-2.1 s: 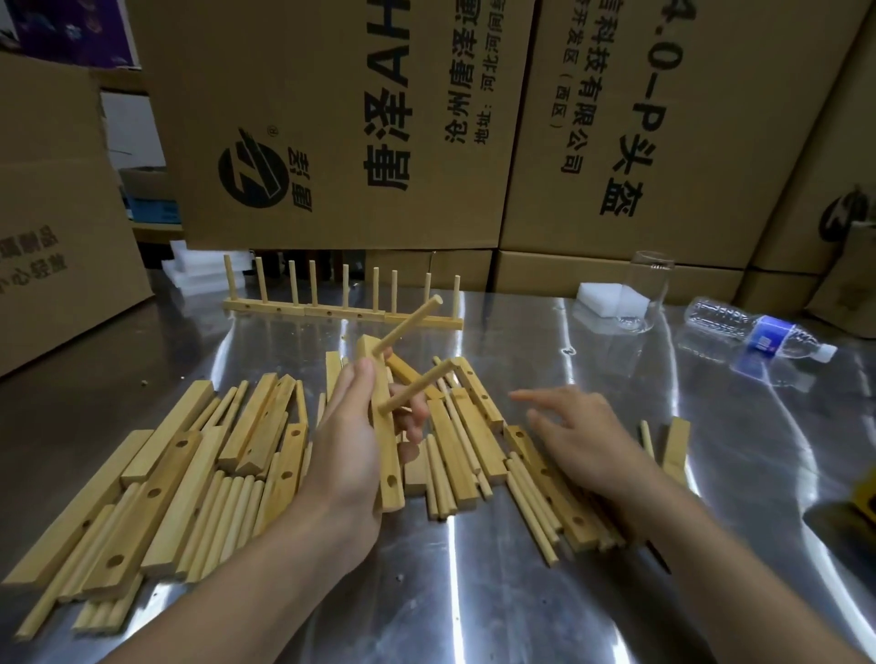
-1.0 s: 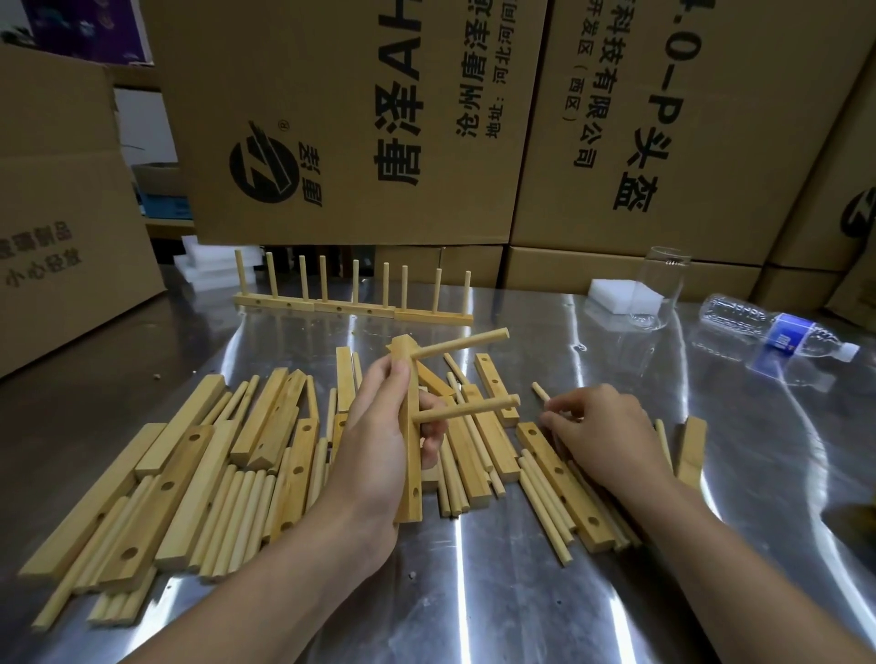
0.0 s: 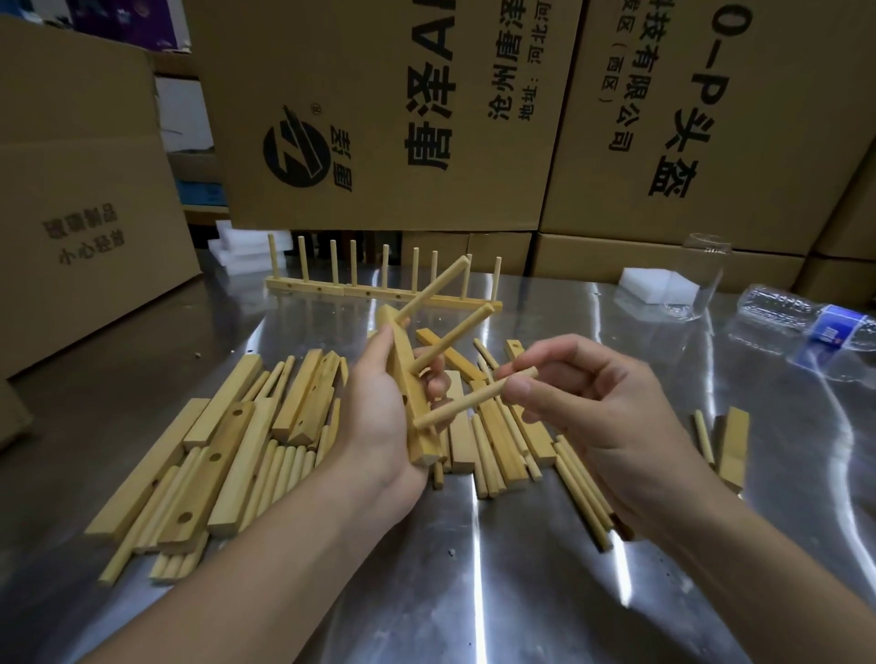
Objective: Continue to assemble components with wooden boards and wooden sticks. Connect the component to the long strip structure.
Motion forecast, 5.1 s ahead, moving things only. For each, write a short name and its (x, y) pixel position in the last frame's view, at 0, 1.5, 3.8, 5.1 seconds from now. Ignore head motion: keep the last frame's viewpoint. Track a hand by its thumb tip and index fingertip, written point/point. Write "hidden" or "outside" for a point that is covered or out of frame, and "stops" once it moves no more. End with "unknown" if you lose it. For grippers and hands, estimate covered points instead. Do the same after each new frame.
wooden board with two pegs already fitted: (409, 383) (467, 354) hidden hidden
left hand: (391, 318)/(446, 329) (476, 327)/(491, 276) unknown
right hand: (510, 390)/(515, 368) (453, 454)/(463, 509) unknown

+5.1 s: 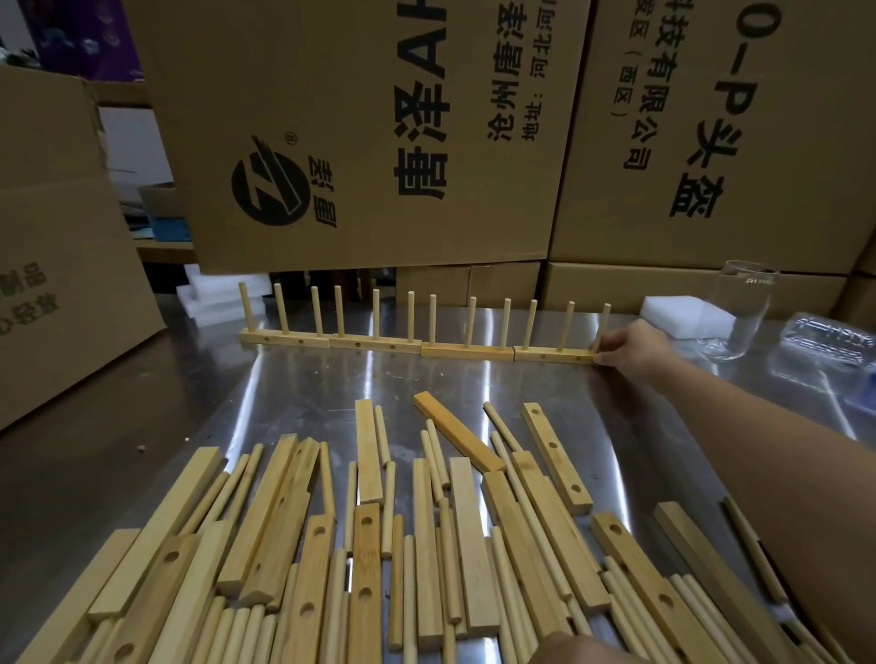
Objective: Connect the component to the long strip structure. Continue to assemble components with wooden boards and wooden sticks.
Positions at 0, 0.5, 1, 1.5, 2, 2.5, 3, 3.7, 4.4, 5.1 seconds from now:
wooden board with three holes: (556, 456) (556, 456) (556, 456) (556, 456) (556, 456) (556, 456) (554, 452) (486, 575) (497, 586) (502, 585)
round wooden stick: (501, 426) (501, 426) (501, 426) (501, 426) (497, 419) (582, 368) hidden hidden (594, 511) (616, 508)

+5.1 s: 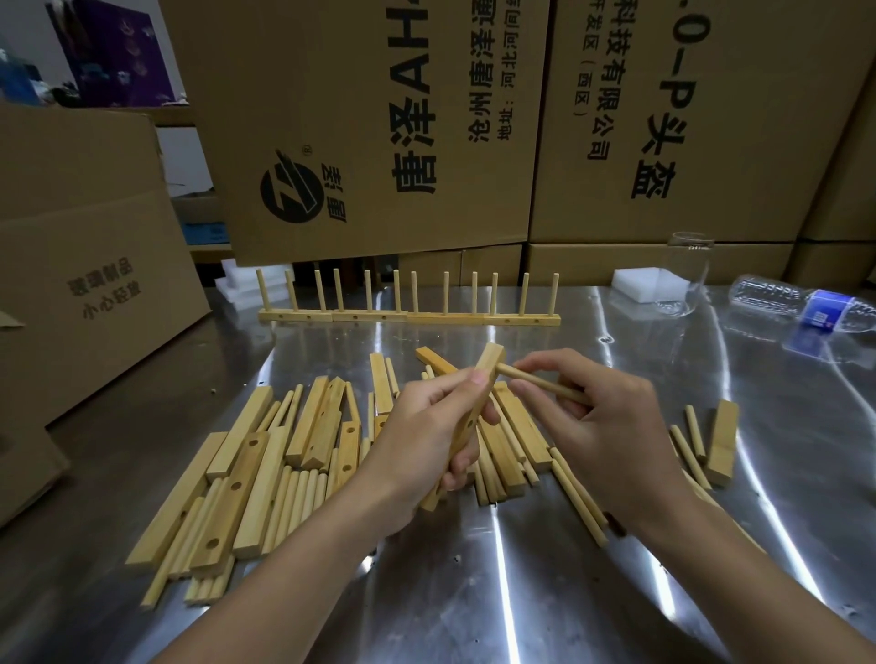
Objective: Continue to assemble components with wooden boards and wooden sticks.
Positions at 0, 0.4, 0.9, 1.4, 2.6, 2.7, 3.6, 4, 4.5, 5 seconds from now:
wooden board with three holes: (465, 418) (477, 408) (493, 394) (488, 405) (402, 398) (401, 400) (432, 419) (456, 427) (468, 439) (482, 429)
round wooden stick: (542, 383) (544, 392) (541, 387) (526, 395) (447, 327) (444, 327) (457, 325) (511, 346) (538, 377) (544, 380)
round wooden stick: hidden hidden hidden hidden (489, 362) (497, 330) (503, 438) (506, 429) (511, 444) (509, 443)
left hand: (482, 368)/(490, 424) (492, 372)/(513, 423) (500, 382)/(529, 362) (493, 385)/(503, 334) (409, 353)/(428, 337) (407, 354)/(424, 352) (426, 357)/(450, 364) (456, 358)/(482, 333) (473, 363)/(505, 339) (483, 359)/(504, 334)
right hand: (518, 388)/(516, 376) (517, 388)/(514, 391) (531, 376)/(524, 404) (516, 383)/(512, 422) (479, 334)/(487, 344) (502, 297)/(502, 315) (479, 436)/(484, 436) (483, 439)/(488, 431) (486, 433)/(476, 448) (490, 431)/(487, 481)

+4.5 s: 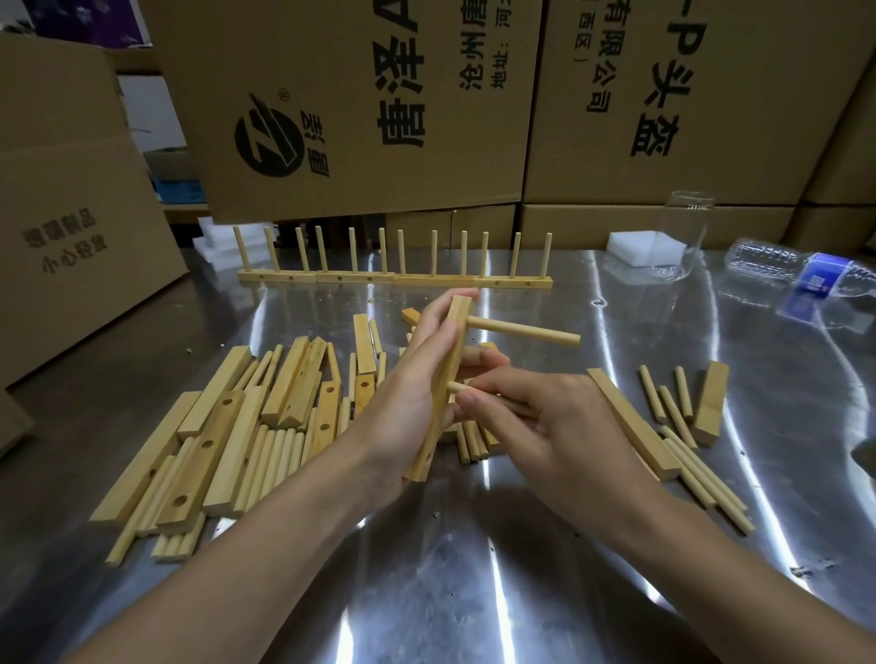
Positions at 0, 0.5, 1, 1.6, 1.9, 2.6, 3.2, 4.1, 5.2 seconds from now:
wooden board with three holes: (439, 386) (445, 375) (451, 362) (394, 366) (400, 371) (405, 374) (386, 364) (387, 367) (405, 364)
round wooden stick: (523, 330) (528, 332) (532, 326) (412, 266) (420, 274) (455, 295) (421, 277) (429, 289) (467, 291)
round wooden stick: (493, 400) (490, 397) (455, 360) (422, 324) (429, 329) (466, 357) (441, 332) (445, 342) (469, 365)
round wooden stick: hidden hidden hidden hidden (516, 373) (509, 288) (465, 393) (458, 407) (466, 440)
left hand: (454, 315)/(489, 291) (464, 310)/(487, 284) (477, 316)/(491, 277) (376, 295)/(401, 275) (388, 304)/(413, 285) (394, 297)/(423, 280) (359, 298)/(391, 280) (369, 298)/(399, 284) (395, 286)/(426, 267)
right hand: (467, 388)/(456, 404) (470, 385)/(465, 436) (465, 382)/(466, 416) (537, 376)/(525, 382) (533, 372)/(517, 367) (519, 273)/(512, 279) (481, 397)/(490, 389) (478, 411)/(492, 402) (439, 440)/(435, 472)

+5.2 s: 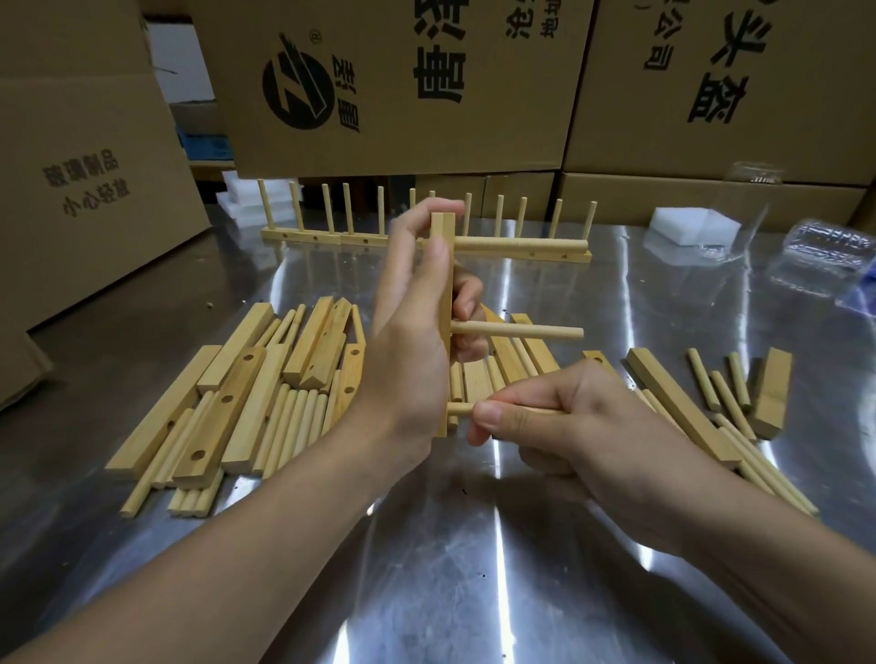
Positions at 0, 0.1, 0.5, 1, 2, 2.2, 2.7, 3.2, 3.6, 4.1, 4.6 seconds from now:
wooden board with three holes: (443, 324) (443, 323) (438, 324) (441, 324) (443, 330) (423, 315) (419, 325) (430, 328) (440, 310) (434, 330) (447, 365)
round wooden stick: (520, 245) (520, 244) (515, 240) (515, 241) (514, 251) (477, 233) (454, 225) (459, 222) (461, 187) (434, 210) (457, 251)
round wooden stick: (516, 330) (516, 329) (514, 326) (515, 326) (514, 332) (487, 307) (476, 288) (486, 282) (500, 250) (484, 277) (501, 315)
round wooden stick: (509, 412) (507, 411) (506, 410) (508, 408) (507, 410) (500, 381) (509, 353) (519, 346) (521, 329) (537, 334) (534, 398)
left hand: (439, 235)/(474, 215) (436, 233)/(469, 211) (435, 232)/(470, 214) (436, 233)/(466, 215) (440, 238)/(471, 224) (407, 229)/(437, 215) (394, 241)/(426, 225) (402, 246)/(431, 231) (390, 216)/(424, 207) (380, 212)/(441, 256) (399, 254)/(439, 338)
right hand: (480, 409)/(471, 445) (474, 415)/(465, 449) (467, 416)/(469, 451) (468, 412)/(470, 447) (474, 416)/(473, 442) (508, 422)/(508, 356) (521, 333)/(468, 356) (532, 318)/(480, 347) (535, 299)/(484, 332) (544, 290)/(518, 303) (602, 256)/(637, 348)

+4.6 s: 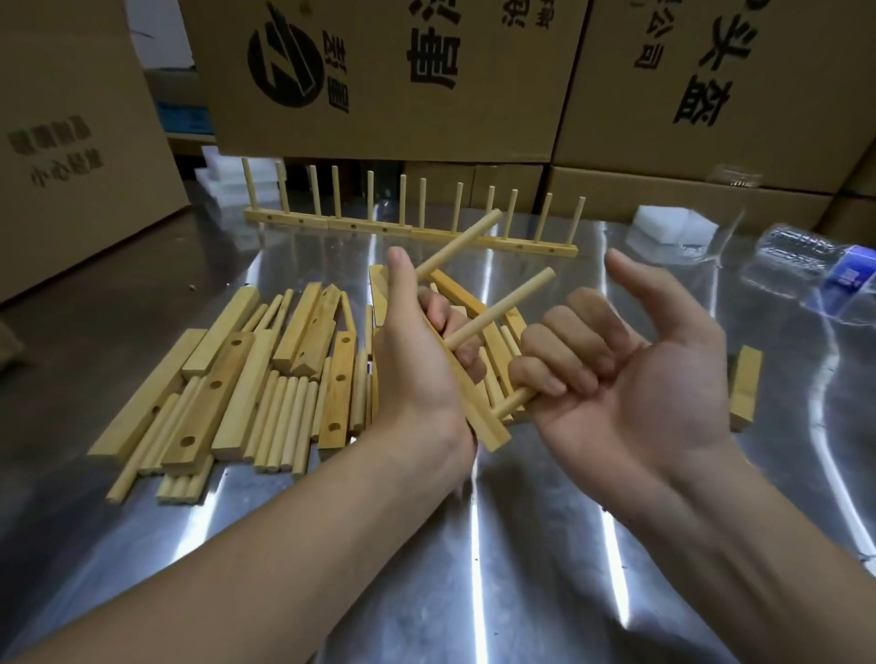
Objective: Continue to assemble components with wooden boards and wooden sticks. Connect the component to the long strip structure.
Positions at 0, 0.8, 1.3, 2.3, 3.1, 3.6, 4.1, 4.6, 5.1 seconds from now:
wooden board with three holes: (445, 356) (455, 359) (451, 376) (467, 354) (477, 318) (600, 255) hidden hidden hidden
round wooden stick: (458, 244) (466, 240) (471, 270) (552, 270) (458, 202) (568, 242) hidden hidden hidden
round wooden stick: (500, 308) (513, 306) (506, 336) (551, 350) (517, 259) (619, 226) hidden hidden hidden
round wooden stick: (531, 390) (539, 401) (523, 426) (534, 439) (582, 309) (671, 210) hidden hidden hidden
left hand: (399, 244)/(438, 329) (406, 237)/(448, 332) (418, 256)/(448, 344) (491, 234)/(487, 321) (409, 229)/(476, 262) (569, 334)/(537, 316) unknown
right hand: (602, 254)/(631, 344) (548, 307)/(638, 355) (527, 339)/(599, 376) (502, 439)/(512, 460) (574, 369)/(562, 341) (647, 242)/(636, 236) unknown

